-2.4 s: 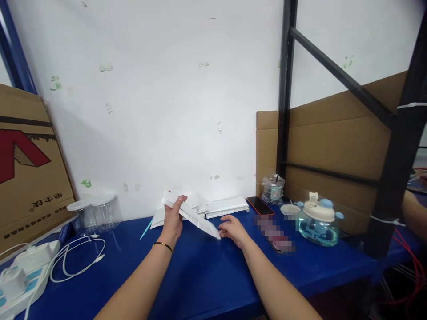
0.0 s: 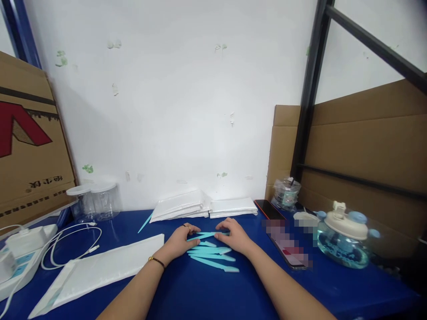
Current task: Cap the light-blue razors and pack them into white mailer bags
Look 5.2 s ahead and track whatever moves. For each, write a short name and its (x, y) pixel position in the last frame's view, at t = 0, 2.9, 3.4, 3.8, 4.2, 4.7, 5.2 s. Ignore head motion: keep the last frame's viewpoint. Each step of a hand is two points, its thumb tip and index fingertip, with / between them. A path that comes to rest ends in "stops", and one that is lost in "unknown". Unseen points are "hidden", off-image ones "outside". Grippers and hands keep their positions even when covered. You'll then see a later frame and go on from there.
light-blue razor: (145, 222) hidden (161, 201) (198, 224) stops
right hand: (216, 236)/(216, 231) (188, 230)/(176, 216) (183, 219)/(181, 202) (216, 221)/(217, 223) (215, 225)/(217, 227) (226, 235)/(227, 232) (227, 227)/(227, 226)

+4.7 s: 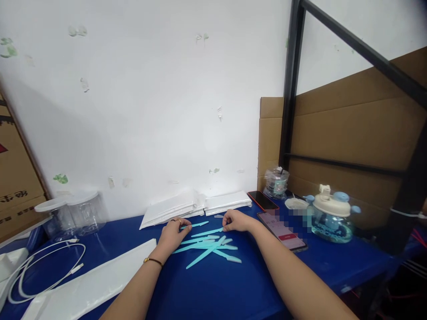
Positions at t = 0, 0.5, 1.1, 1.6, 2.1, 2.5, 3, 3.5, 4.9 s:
light-blue razor: (205, 253) (205, 253) (205, 253) (205, 253) (205, 253) (205, 243) (200, 226) hidden hidden
light-blue razor: (190, 247) (190, 247) (190, 247) (201, 243) (196, 231) hidden hidden hidden hidden
light-blue razor: (207, 233) (207, 233) (201, 234) (199, 231) hidden hidden hidden hidden hidden
light-blue razor: hidden hidden hidden hidden (218, 245) (218, 245) (218, 245) (218, 245) (199, 230)
left hand: (190, 226)/(190, 225) (186, 227)/(187, 228) (187, 237)/(185, 239) (195, 246)/(189, 245) (186, 231)/(183, 232) (204, 248)/(195, 245) (190, 226)/(187, 238) (201, 238)/(196, 241) (190, 230)/(188, 229)
right hand: (224, 231)/(224, 228) (224, 223)/(224, 222) (218, 236)/(220, 235) (216, 239)/(217, 237) (223, 224)/(224, 226) (221, 243)/(222, 239) (223, 227)/(224, 225) (222, 240)/(222, 238) (226, 225)/(227, 223)

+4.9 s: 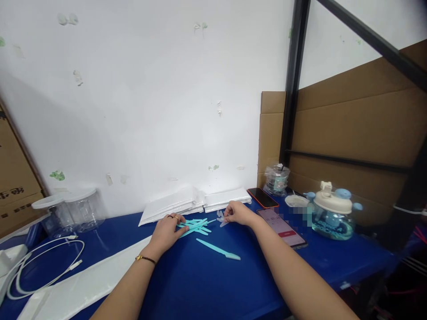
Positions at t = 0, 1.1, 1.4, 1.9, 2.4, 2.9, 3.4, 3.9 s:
light-blue razor: (219, 250) (201, 245) (203, 271) stops
left hand: (189, 227)/(187, 226) (191, 241)/(189, 238) (197, 236)/(197, 219) (191, 242)/(193, 234) (197, 245)/(196, 247) (205, 265)/(209, 252) (181, 237)/(188, 229) (185, 240)/(188, 236)
right hand: (225, 221)/(226, 220) (232, 218)/(232, 219) (235, 212)/(231, 214) (224, 222)/(219, 220) (221, 242)/(219, 236) (206, 233)/(201, 229) (211, 236)/(206, 230) (218, 236)/(209, 229)

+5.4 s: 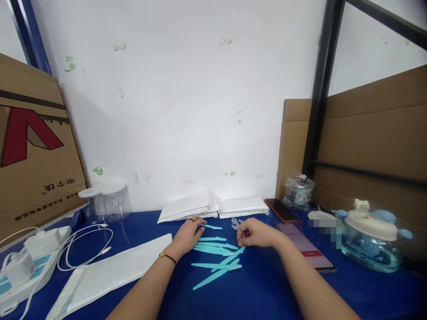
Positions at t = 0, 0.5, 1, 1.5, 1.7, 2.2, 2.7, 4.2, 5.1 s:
light-blue razor: (216, 275) (204, 263) (212, 260) (221, 261) (221, 262) (213, 234) (215, 231) (204, 229) hidden
clear plastic razor cap: hidden hidden hidden hidden (247, 224) (233, 220) (230, 225) hidden hidden
left hand: (205, 229)/(207, 225) (211, 237)/(212, 232) (200, 237)/(201, 237) (211, 266)/(211, 264) (205, 262)/(208, 266) (206, 237)/(204, 240) (207, 235)/(205, 238) (193, 231)/(194, 232) (208, 230)/(206, 231)
right hand: (241, 248)/(239, 244) (223, 263)/(222, 253) (248, 240)/(243, 237) (251, 238)/(250, 237) (250, 228)/(247, 225) (236, 216)/(238, 216) (232, 223)/(234, 224) (247, 240)/(242, 242) (228, 224)/(227, 223)

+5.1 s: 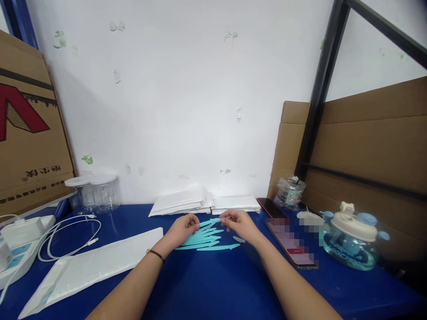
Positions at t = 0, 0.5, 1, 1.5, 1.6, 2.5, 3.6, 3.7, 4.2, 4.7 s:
light-blue razor: (218, 248) (218, 248) (218, 248) (218, 248) (218, 248) (223, 247) (223, 221) (218, 220) (217, 223) (216, 226)
clear plastic razor cap: hidden hidden hidden hidden hidden hidden (238, 210) (236, 209) (228, 218) (226, 222)
left hand: (200, 226)/(198, 227) (196, 224)/(194, 225) (196, 224)/(194, 226) (199, 226)/(197, 227) (197, 225)/(196, 227) (220, 246)/(220, 246) (218, 224)/(216, 226) (214, 222)/(212, 225) (211, 224)/(211, 227) (211, 226)/(211, 228)
right hand: (221, 220)/(220, 219) (228, 214)/(228, 212) (226, 216)/(226, 214) (218, 223)/(219, 220) (220, 222)/(220, 220) (236, 222)/(236, 223) (244, 207)/(239, 207) (242, 210)/(238, 207) (232, 221)/(230, 219) (230, 222)/(227, 221)

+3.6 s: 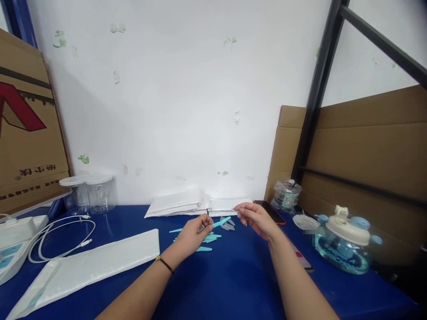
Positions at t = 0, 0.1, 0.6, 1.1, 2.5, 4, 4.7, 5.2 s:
light-blue razor: (219, 223) (214, 222) (213, 225) (212, 228) hidden hidden hidden hidden
clear plastic razor cap: (234, 212) (232, 211) (224, 221) (222, 225) hidden hidden hidden hidden
left hand: (214, 226)/(212, 228) (210, 225)/(208, 227) (207, 227)/(207, 229) (207, 229)/(207, 231) (201, 225)/(200, 228) (196, 236)/(192, 235) (193, 227)/(191, 230) (188, 233)/(189, 231)
right hand: (240, 210)/(235, 209) (237, 212)/(234, 209) (227, 223)/(226, 221) (226, 225)/(223, 224) (219, 225)/(217, 224) (217, 228)/(220, 225) (216, 230)/(216, 227) (222, 232)/(222, 232)

